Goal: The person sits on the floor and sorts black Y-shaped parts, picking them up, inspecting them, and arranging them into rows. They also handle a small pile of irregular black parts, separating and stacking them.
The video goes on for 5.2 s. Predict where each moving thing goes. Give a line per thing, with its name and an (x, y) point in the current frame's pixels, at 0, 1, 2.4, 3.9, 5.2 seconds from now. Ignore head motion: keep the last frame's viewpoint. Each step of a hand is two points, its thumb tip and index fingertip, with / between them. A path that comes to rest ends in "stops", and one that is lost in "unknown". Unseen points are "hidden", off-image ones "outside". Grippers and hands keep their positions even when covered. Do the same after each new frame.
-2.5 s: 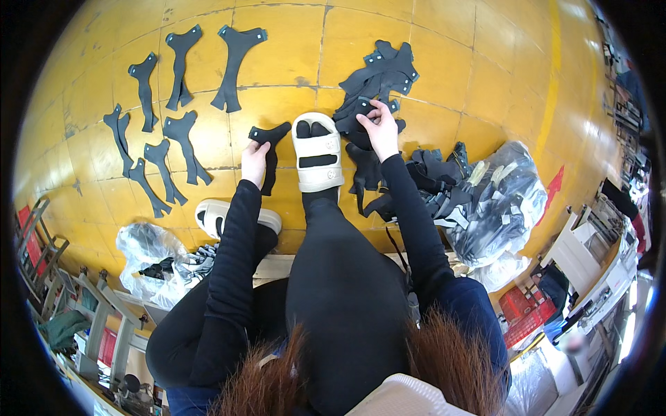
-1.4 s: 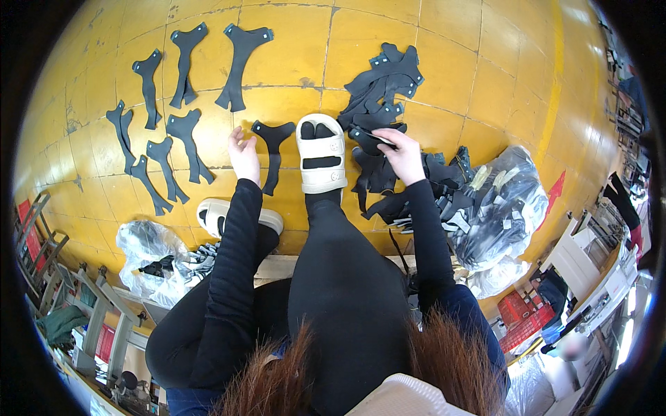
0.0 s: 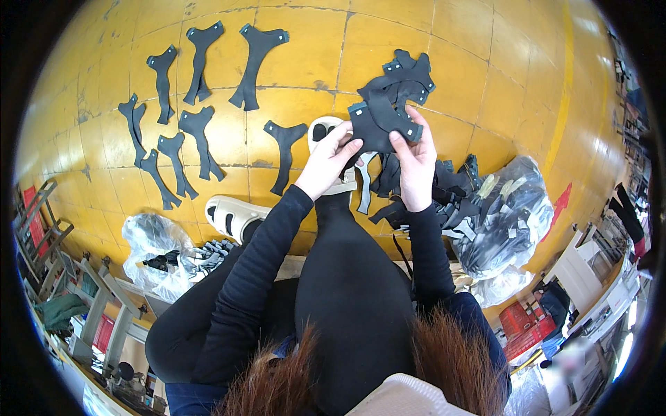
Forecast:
black Y-shaped piece: (285, 140) (285, 140) (345, 136) (280, 117) (285, 116)
black Y-shaped piece: (367, 129) (235, 145) stops
black Y-shaped piece with pale backing: (395, 121) (408, 143) (406, 145) (345, 155) (324, 109)
left hand: (361, 141)/(365, 128) (230, 154)/(222, 150) (342, 153)/(337, 129) (279, 130)/(271, 121) (323, 127)/(337, 123)
right hand: (395, 132)/(401, 114) (407, 158)/(420, 150) (392, 155)/(400, 155) (347, 175)/(357, 153) (390, 100)/(391, 88)

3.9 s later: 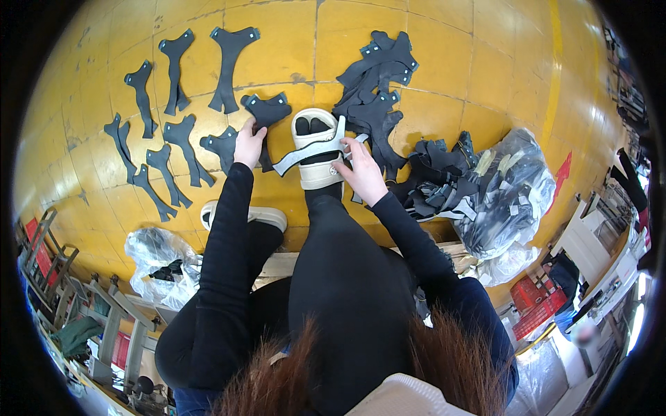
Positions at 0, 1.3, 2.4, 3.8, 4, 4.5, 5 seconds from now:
black Y-shaped piece with pale backing: (331, 146) (301, 102) (292, 106) (327, 113) (320, 62) (301, 30) (301, 26)
black Y-shaped piece with pale backing: (351, 153) (351, 153) (356, 143) (331, 109) (323, 58) (304, 25) (302, 23)
left hand: (264, 128)/(255, 120) (304, 120)/(318, 115) (301, 126)/(308, 120) (337, 138)/(340, 131) (311, 136)/(317, 125) (259, 121)/(259, 113) (279, 165)/(279, 157)
right hand: (336, 165)/(344, 142) (372, 84)/(371, 72) (356, 150)/(357, 145) (345, 113)/(347, 99) (336, 61)/(339, 50) (327, 22)/(342, 7) (301, 145)/(292, 122)

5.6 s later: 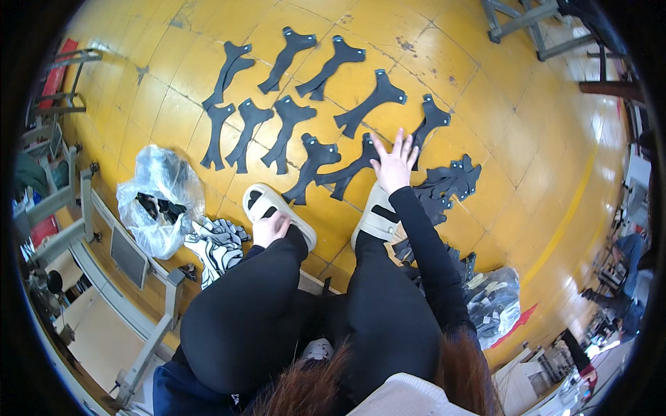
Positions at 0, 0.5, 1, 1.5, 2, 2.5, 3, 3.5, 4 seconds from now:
left hand: (287, 219)/(285, 217) (305, 173)/(302, 153) (329, 107)/(313, 84) (201, 111)/(206, 107) (285, 209)/(287, 201) (287, 201)/(288, 193) (291, 193)/(292, 186) (296, 189)/(296, 182) (289, 189)/(289, 181)
right hand: (375, 161)/(375, 134) (352, 174)/(336, 155) (380, 207)/(375, 194) (372, 203)/(367, 196) (374, 190)/(372, 181) (427, 169)/(427, 158) (438, 188)/(437, 181) (468, 261)/(478, 258) (449, 255)/(464, 249)

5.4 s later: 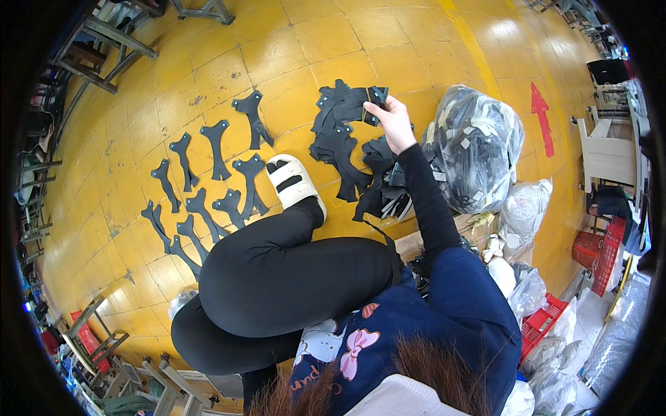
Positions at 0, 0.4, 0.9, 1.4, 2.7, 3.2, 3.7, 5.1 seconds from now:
small banded bundle of black pieces: (375, 105) (393, 119) (383, 118) stops
stack of small black tagged pieces: hidden hidden (316, 145) (217, 210) (228, 212) (241, 218) (244, 242) (134, 219)
left hand: (246, 239)/(246, 234) (249, 233)/(250, 229) (215, 241)/(218, 232) (205, 206)/(222, 190) (243, 223)/(242, 210) (248, 230)/(249, 213) (250, 250)/(251, 236) (122, 217)/(132, 194)
right hand: (366, 105)/(367, 100) (389, 120)/(397, 123) (328, 136)/(322, 130) (218, 200)/(203, 194) (243, 219)/(240, 214) (234, 184)/(223, 192) (308, 137)/(319, 114) (391, 179)/(404, 161)

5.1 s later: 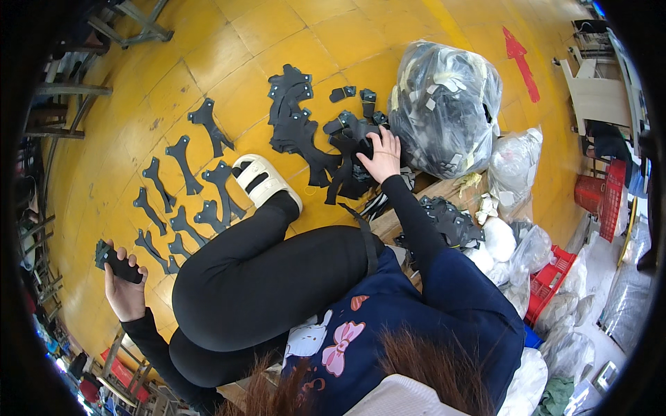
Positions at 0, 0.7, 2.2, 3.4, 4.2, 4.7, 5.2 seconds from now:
stack of small black tagged pieces: (118, 262) (132, 255) (132, 244) (213, 229) (190, 222) (190, 223) (200, 222)
bunch of black pieces with pale backing: (349, 154) (322, 177) (316, 180) hidden hidden hidden hidden
left hand: (107, 264)/(111, 241) (122, 257)/(129, 234) (130, 246)/(133, 229) (214, 227)/(217, 217) (188, 222)/(188, 214) (192, 223)/(188, 216) (206, 220)/(201, 216)
right hand: (361, 155)/(370, 134) (329, 190)/(329, 180) (326, 174)/(330, 146) (232, 187)/(227, 183) (195, 210)/(196, 206) (203, 206)/(202, 200) (223, 195)/(223, 193)

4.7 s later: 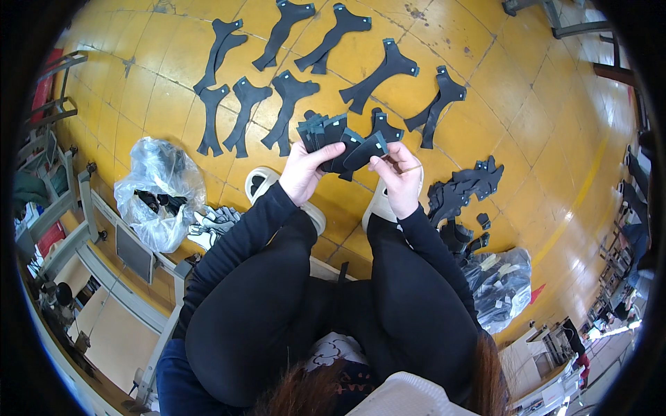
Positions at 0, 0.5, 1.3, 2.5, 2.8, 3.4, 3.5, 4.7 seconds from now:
stack of small black tagged pieces: (333, 141) (328, 141) (218, 108) (335, 175) (342, 178) (326, 169) (329, 169) (259, 127)
left hand: (339, 150)/(341, 133) (339, 154)/(337, 139) (226, 111)/(222, 108) (339, 187)/(340, 178) (346, 189)/(347, 181) (333, 176)/(333, 170) (335, 176)/(336, 171) (270, 128)/(268, 120)
right hand: (370, 160)/(378, 155) (374, 158)/(374, 156) (387, 170)/(386, 169) (384, 173)/(383, 170) (382, 174)/(381, 172) (346, 195)/(339, 181) (349, 191)/(342, 175) (355, 182)/(351, 177)

